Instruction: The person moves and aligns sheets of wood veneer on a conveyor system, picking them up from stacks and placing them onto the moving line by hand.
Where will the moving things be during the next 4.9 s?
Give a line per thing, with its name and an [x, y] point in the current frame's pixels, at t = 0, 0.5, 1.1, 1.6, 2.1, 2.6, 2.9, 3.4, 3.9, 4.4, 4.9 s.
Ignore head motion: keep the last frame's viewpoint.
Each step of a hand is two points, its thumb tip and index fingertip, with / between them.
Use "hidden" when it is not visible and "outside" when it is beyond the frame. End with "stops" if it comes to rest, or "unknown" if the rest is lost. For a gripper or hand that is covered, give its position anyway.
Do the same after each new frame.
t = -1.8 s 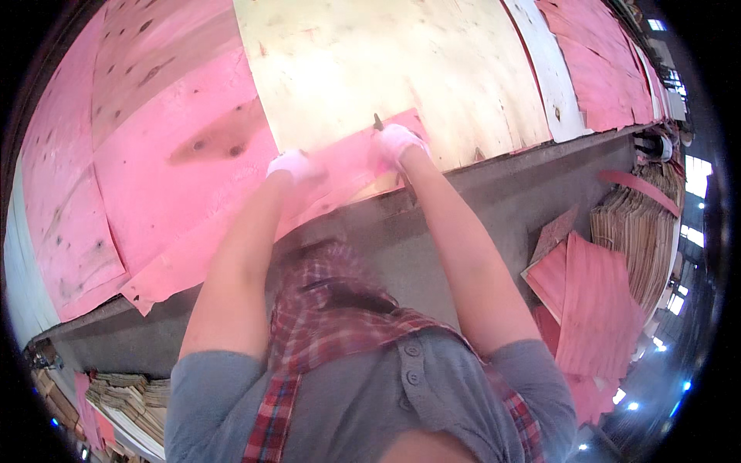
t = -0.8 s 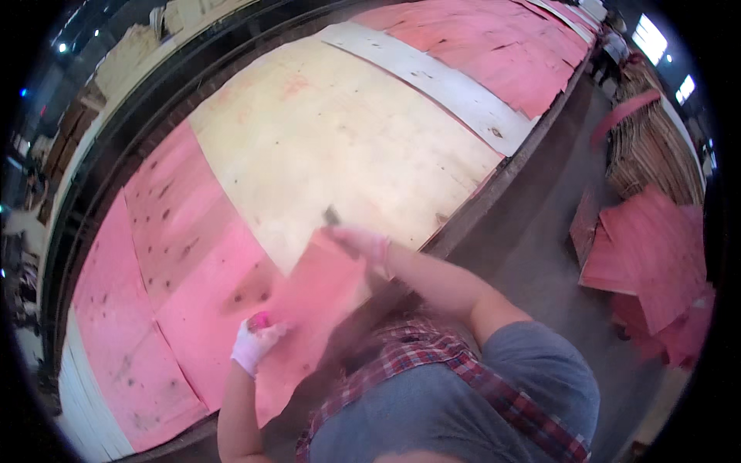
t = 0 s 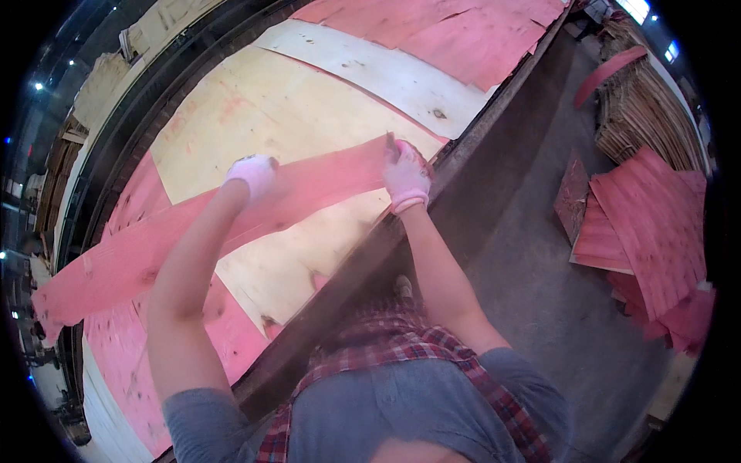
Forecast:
long pink veneer strip: [237, 218] [269, 240] [325, 169] [163, 190] [240, 227] [294, 169] stops
thin pink veneer sliver: hidden hidden hidden [563, 251] [510, 189] [424, 182] [478, 168] [449, 124] [459, 148] [408, 110] [406, 103]
dark metal veneer knife: [397, 162] [434, 171] [367, 167] [452, 193] [528, 223] [513, 205] [549, 167] [513, 180] [514, 189] [441, 136] [436, 132]
left hand: [284, 190]/[269, 173] [320, 206]/[300, 192] [324, 131]/[310, 124] [152, 91]/[148, 96] [153, 63]/[157, 56] [427, 216]/[433, 222] [428, 196]/[422, 196] [418, 132]/[432, 148] [403, 159]/[422, 161] [416, 159]/[442, 165] [409, 124]/[397, 110]
right hand: [389, 151]/[397, 146] [424, 168]/[421, 165] [347, 137]/[354, 141] [589, 267]/[583, 256] [549, 193]/[541, 177] [502, 174]/[506, 170] [530, 174]/[525, 148] [505, 184]/[504, 189] [509, 194]/[510, 198] [435, 142]/[443, 146] [428, 135]/[438, 145]

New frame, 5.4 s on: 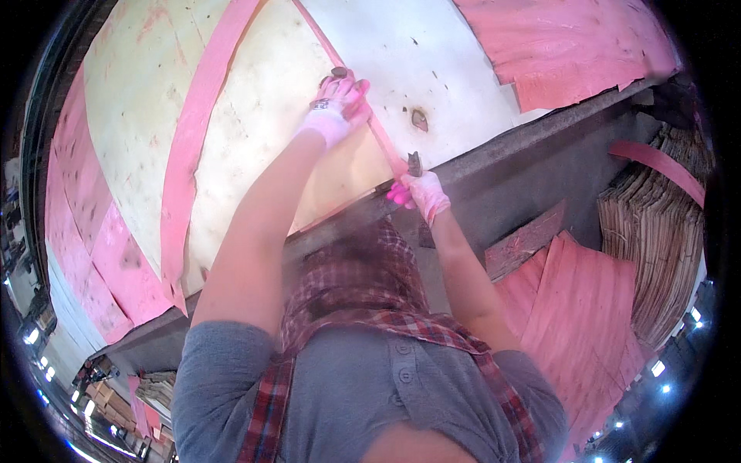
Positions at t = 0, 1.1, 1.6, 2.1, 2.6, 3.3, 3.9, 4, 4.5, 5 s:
long pink veneer strip: [188, 139] [199, 174] [198, 245] [215, 224] [207, 245] [155, 305] [106, 226] [140, 234] [157, 274] [132, 332]
thin pink veneer sliver: [361, 102] [319, 119] stops
dark metal veneer knife: [419, 191] hidden [222, 250] [236, 228] [259, 182] [191, 214] [242, 299] [229, 302] [326, 352] [298, 431]
left hand: [364, 110]/[365, 88] [178, 185]/[185, 182] [188, 255]/[197, 240] [209, 224]/[203, 213] [205, 229]/[199, 224] [150, 310]/[136, 288] [143, 244]/[138, 221] [171, 256]/[170, 234] [185, 311]/[186, 269] [228, 400]/[240, 394]
right hand: [403, 177]/[397, 182] [337, 211]/[340, 197] [207, 251]/[215, 238] [225, 227]/[241, 239] [255, 190]/[270, 188] [162, 207]/[166, 204] [226, 260]/[230, 244] [224, 270]/[229, 252] [315, 337]/[306, 327] [282, 426]/[283, 416]

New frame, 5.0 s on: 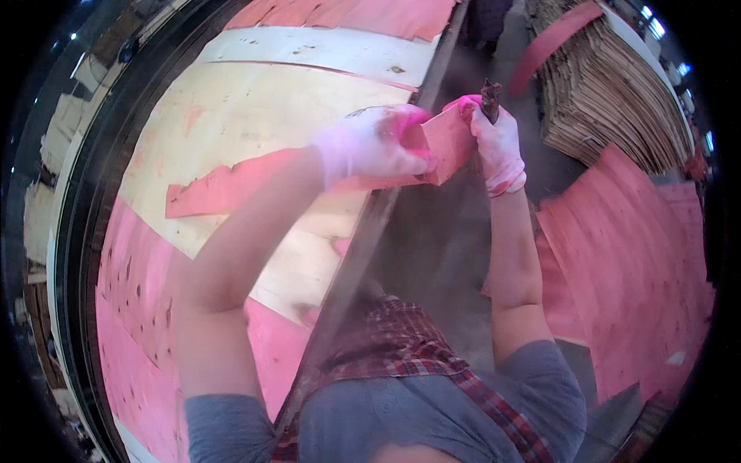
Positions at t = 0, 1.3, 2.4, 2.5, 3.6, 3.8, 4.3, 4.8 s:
long pink veneer strip: [284, 171] [436, 158] [407, 76] [412, 75] [331, 95] [334, 94] [333, 96] [337, 65]
dark metal veneer knife: [490, 122] [552, 138] [495, 11] [486, 12] [414, 45] [405, 40] [449, 53] [431, 21]
left hand: [424, 166]/[424, 128] [518, 122]/[517, 128] [479, 39]/[472, 38] [486, 37]/[478, 35] [420, 60]/[402, 49] [421, 62]/[403, 52] [423, 58]/[408, 44] [376, 14]/[375, 21]
right hand: [468, 103]/[461, 104] [548, 133]/[557, 127] [485, 13]/[478, 15] [479, 16]/[470, 18] [408, 44]/[411, 47] [403, 40]/[407, 41] [431, 45]/[430, 50] [422, 16]/[417, 17]

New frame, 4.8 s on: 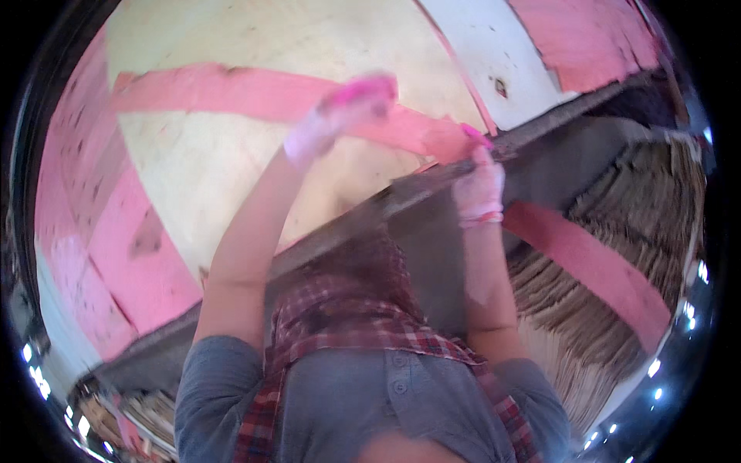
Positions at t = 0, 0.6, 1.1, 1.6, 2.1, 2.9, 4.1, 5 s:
long pink veneer strip: [284, 98] [256, 99] [256, 99] [256, 99] [256, 99] [256, 99] [256, 99] [206, 209]
dark metal veneer knife: [469, 168] [353, 241] [296, 307] [247, 268] [299, 210] [267, 264] [417, 90] [285, 288]
small pink veneer piece: [365, 93] [300, 238] [278, 255] [256, 220] [326, 186] [305, 216] [305, 216] hidden
left hand: [374, 97]/[384, 88] [288, 301]/[295, 285] [258, 321]/[266, 311] [187, 313]/[189, 303] [274, 294]/[271, 282] [223, 314]/[227, 298] [208, 276]/[217, 266] [252, 279]/[264, 270]
right hand: [471, 146]/[469, 135] [324, 246]/[315, 242] [281, 307]/[278, 302] [240, 277]/[242, 274] [297, 223]/[304, 229] [252, 275]/[253, 271] [387, 99]/[414, 69] [270, 263]/[273, 247]

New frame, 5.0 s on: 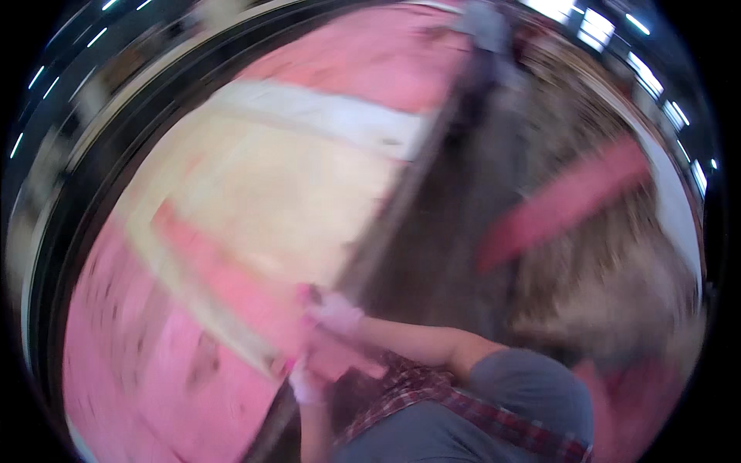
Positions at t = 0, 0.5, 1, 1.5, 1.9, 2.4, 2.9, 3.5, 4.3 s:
dark metal veneer knife: [330, 324] [591, 286] [664, 257] [672, 273] [666, 261] [666, 247] [692, 256] [645, 278] hidden
large white veneer sheet: hidden [672, 215] [672, 215] [672, 215] [668, 206] [670, 211] [677, 210] [646, 227] [597, 409]
left hand: [303, 349]/[312, 343] [331, 331]/[328, 327] [537, 255]/[535, 253] [614, 180]/[615, 184] [628, 171]/[631, 173] [641, 187]/[646, 184] [654, 168]/[657, 186] [633, 159]/[632, 166] [586, 295]/[608, 279]
right hand: [308, 299]/[307, 295] [595, 269]/[595, 267] [654, 239]/[672, 229] [681, 251]/[674, 255] [670, 237]/[668, 242] [657, 235]/[674, 238] [684, 248]/[690, 234] [663, 279]/[655, 274] unknown

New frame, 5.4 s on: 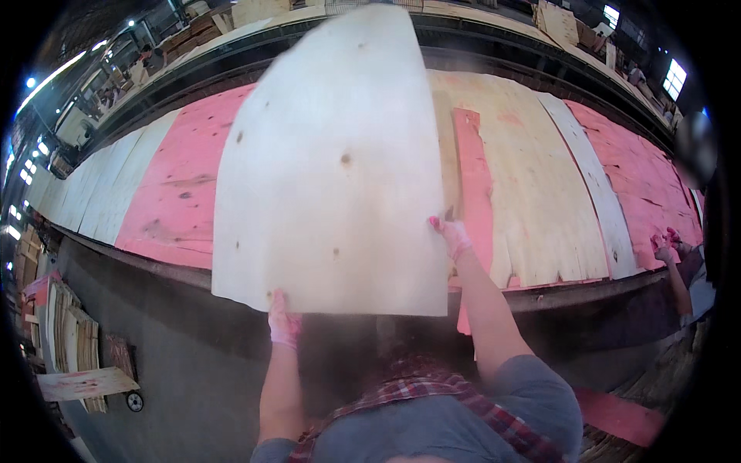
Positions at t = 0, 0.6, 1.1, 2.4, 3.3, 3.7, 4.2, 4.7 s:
dark metal veneer knife: [449, 222] [432, 214] [442, 222] [430, 228] [438, 216] [438, 167] [441, 139] hidden
large white veneer sheet: [336, 179] [332, 165] [337, 167] [343, 167] [337, 162] [327, 157] [321, 148] [357, 146]
left hand: [276, 292]/[283, 288] [284, 269]/[290, 271] [302, 283]/[299, 278] [293, 277]/[299, 286] [238, 258]/[248, 261] [242, 268]/[250, 272] [302, 274]/[324, 274] [197, 217]/[209, 223]
right hand: [434, 222]/[434, 221] [421, 218]/[427, 216] [425, 221]/[433, 221] [420, 230]/[430, 230] [426, 214]/[432, 220] [424, 164]/[420, 173] [420, 134]/[427, 135] [300, 277]/[295, 272]

